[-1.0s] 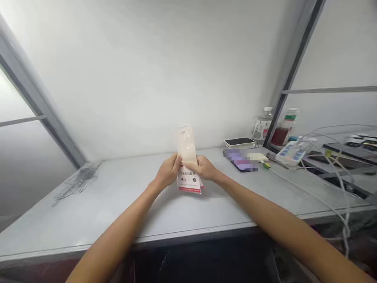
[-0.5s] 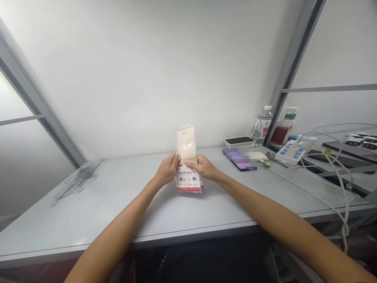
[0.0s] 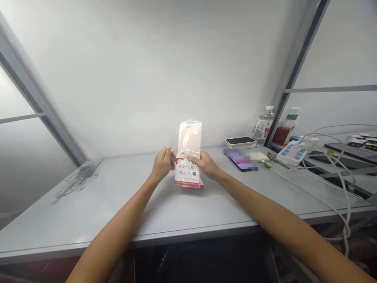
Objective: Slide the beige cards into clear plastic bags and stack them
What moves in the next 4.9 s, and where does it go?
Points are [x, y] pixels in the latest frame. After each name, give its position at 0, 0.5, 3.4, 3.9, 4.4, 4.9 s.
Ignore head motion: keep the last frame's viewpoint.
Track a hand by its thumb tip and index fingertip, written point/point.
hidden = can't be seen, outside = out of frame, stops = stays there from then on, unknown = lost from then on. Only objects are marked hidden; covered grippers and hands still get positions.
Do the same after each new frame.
beige card with red and white label: [189, 154] [190, 155] [157, 170] stops
beige card with red and white label: hidden hidden [187, 171] [187, 164] [188, 161] [186, 155]
clear plastic bag: hidden hidden [187, 171] [187, 162] [187, 159] [185, 153]
left hand: [171, 148]/[172, 157] [170, 149]/[171, 155] [183, 172]/[177, 176] [183, 160]/[179, 168] [179, 154]/[177, 163] [170, 150]/[170, 151]
right hand: [187, 157]/[184, 160] [189, 154]/[188, 151] [190, 169]/[197, 172] [184, 164]/[184, 167] [185, 160]/[184, 163] [185, 156]/[182, 159]

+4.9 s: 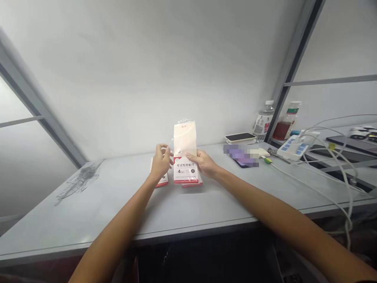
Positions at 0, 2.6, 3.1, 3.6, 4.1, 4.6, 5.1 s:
beige card with red and white label: [186, 153] [155, 170] stops
beige card with red and white label: [193, 183] [193, 183] [193, 183] [193, 183] [193, 183] [188, 172] [185, 161]
clear plastic bag: [184, 151] [213, 166] [213, 166] [213, 166] hidden hidden hidden
clear plastic bag: hidden [188, 170] [188, 170] [188, 170] [188, 170] [190, 170] [187, 159]
left hand: [170, 149]/[170, 150] [163, 153]/[161, 160] [163, 153]/[160, 162] [184, 167]/[176, 172] [182, 159]/[182, 157] [186, 167]/[177, 168] [179, 162]/[177, 169]

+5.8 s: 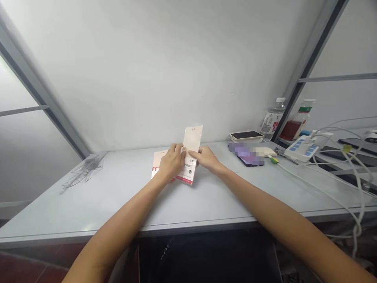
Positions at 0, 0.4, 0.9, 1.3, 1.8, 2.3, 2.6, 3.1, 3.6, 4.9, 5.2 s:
beige card with red and white label: [190, 155] [191, 152] [190, 155] [190, 156] [190, 158] [190, 159] [190, 158] [189, 155] [191, 154] hidden [167, 165]
clear plastic bag: [190, 153] [191, 151] [190, 154] [190, 155] [190, 156] [190, 158] [190, 156] [188, 153] [191, 153] [213, 160] [215, 161]
left hand: [185, 152]/[184, 151] [184, 154]/[184, 153] [183, 155]/[184, 158] [185, 153]/[184, 158] [183, 154]/[184, 159] [183, 150]/[180, 159] [183, 151]/[180, 160] [175, 145]/[175, 154] [178, 153]/[178, 150] unknown
right hand: [188, 153]/[190, 158] [190, 148]/[191, 157] [188, 153]/[190, 160] [187, 154]/[187, 160] [188, 152]/[189, 161] [187, 150]/[188, 159] [186, 152]/[185, 159] [186, 150]/[184, 154] [187, 151]/[190, 147] [206, 155]/[216, 152] [208, 156]/[216, 152]

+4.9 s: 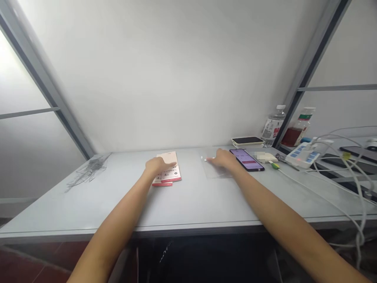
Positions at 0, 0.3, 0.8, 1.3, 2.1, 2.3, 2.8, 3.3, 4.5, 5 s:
beige card with red and white label: hidden [169, 167] [168, 162] [186, 160] [179, 156] [178, 157] [180, 154] [175, 148] [174, 148] [179, 140]
clear plastic bag: [214, 164] [216, 164] [209, 159] [203, 155] [201, 150] [201, 146] [196, 154] [190, 150] [188, 146] [192, 139]
right hand: [208, 158]/[218, 156] [210, 159]/[217, 155] [205, 147]/[206, 149] [198, 149]/[195, 146] [198, 145]/[195, 140] [201, 144]/[198, 137] [191, 154]/[186, 150] [187, 159]/[183, 154] [183, 166]/[182, 154] [188, 158]/[189, 147]

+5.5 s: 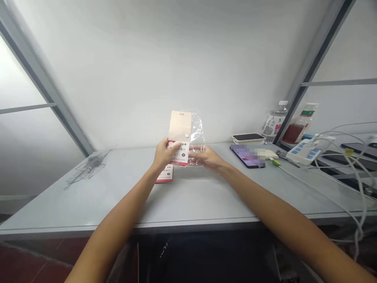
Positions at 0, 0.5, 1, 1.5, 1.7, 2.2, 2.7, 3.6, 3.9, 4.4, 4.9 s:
beige card with red and white label: [179, 138] [187, 141] [189, 143] [191, 146] [189, 147] [189, 148] [191, 145] [189, 146] [191, 146] [188, 146] [188, 143]
clear plastic bag: [196, 139] [191, 139] [188, 143] [190, 146] [189, 147] [188, 148] [191, 145] [194, 145] [196, 146] [198, 145] [198, 142]
left hand: [181, 144]/[178, 143] [186, 145]/[187, 149] [183, 144]/[182, 145] [181, 142]/[180, 141] [183, 145]/[180, 147] [179, 140]/[179, 146] [183, 143]/[187, 147] [186, 149]/[176, 134] [190, 153]/[186, 147] [185, 146]/[181, 151] [186, 149]/[185, 152]
right hand: [189, 154]/[187, 150] [194, 143]/[189, 147] [190, 150]/[188, 151] [192, 146]/[191, 147] [191, 148]/[189, 150] [190, 149]/[188, 151] [191, 146]/[189, 148] [199, 139]/[194, 148] [203, 136]/[195, 144] [203, 136]/[197, 146] [198, 140]/[193, 143]

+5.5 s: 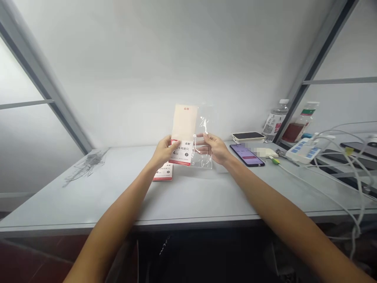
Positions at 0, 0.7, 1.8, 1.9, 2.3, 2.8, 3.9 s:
beige card with red and white label: [183, 135] [182, 135] [179, 139] [180, 136] [181, 136] [183, 136] [189, 146]
clear plastic bag: [203, 138] [201, 137] [197, 147] [197, 155] [198, 141] [198, 140] [199, 153]
left hand: [180, 142]/[178, 144] [180, 140]/[176, 140] [179, 139]/[173, 136] [179, 139]/[173, 136] [179, 140]/[174, 135] [178, 139]/[173, 135] [184, 143]/[187, 146]
right hand: [203, 134]/[198, 137] [199, 137]/[196, 137] [192, 146]/[190, 139] [193, 147]/[192, 137] [192, 149]/[190, 140] [193, 149]/[191, 140] [196, 144]/[195, 147]

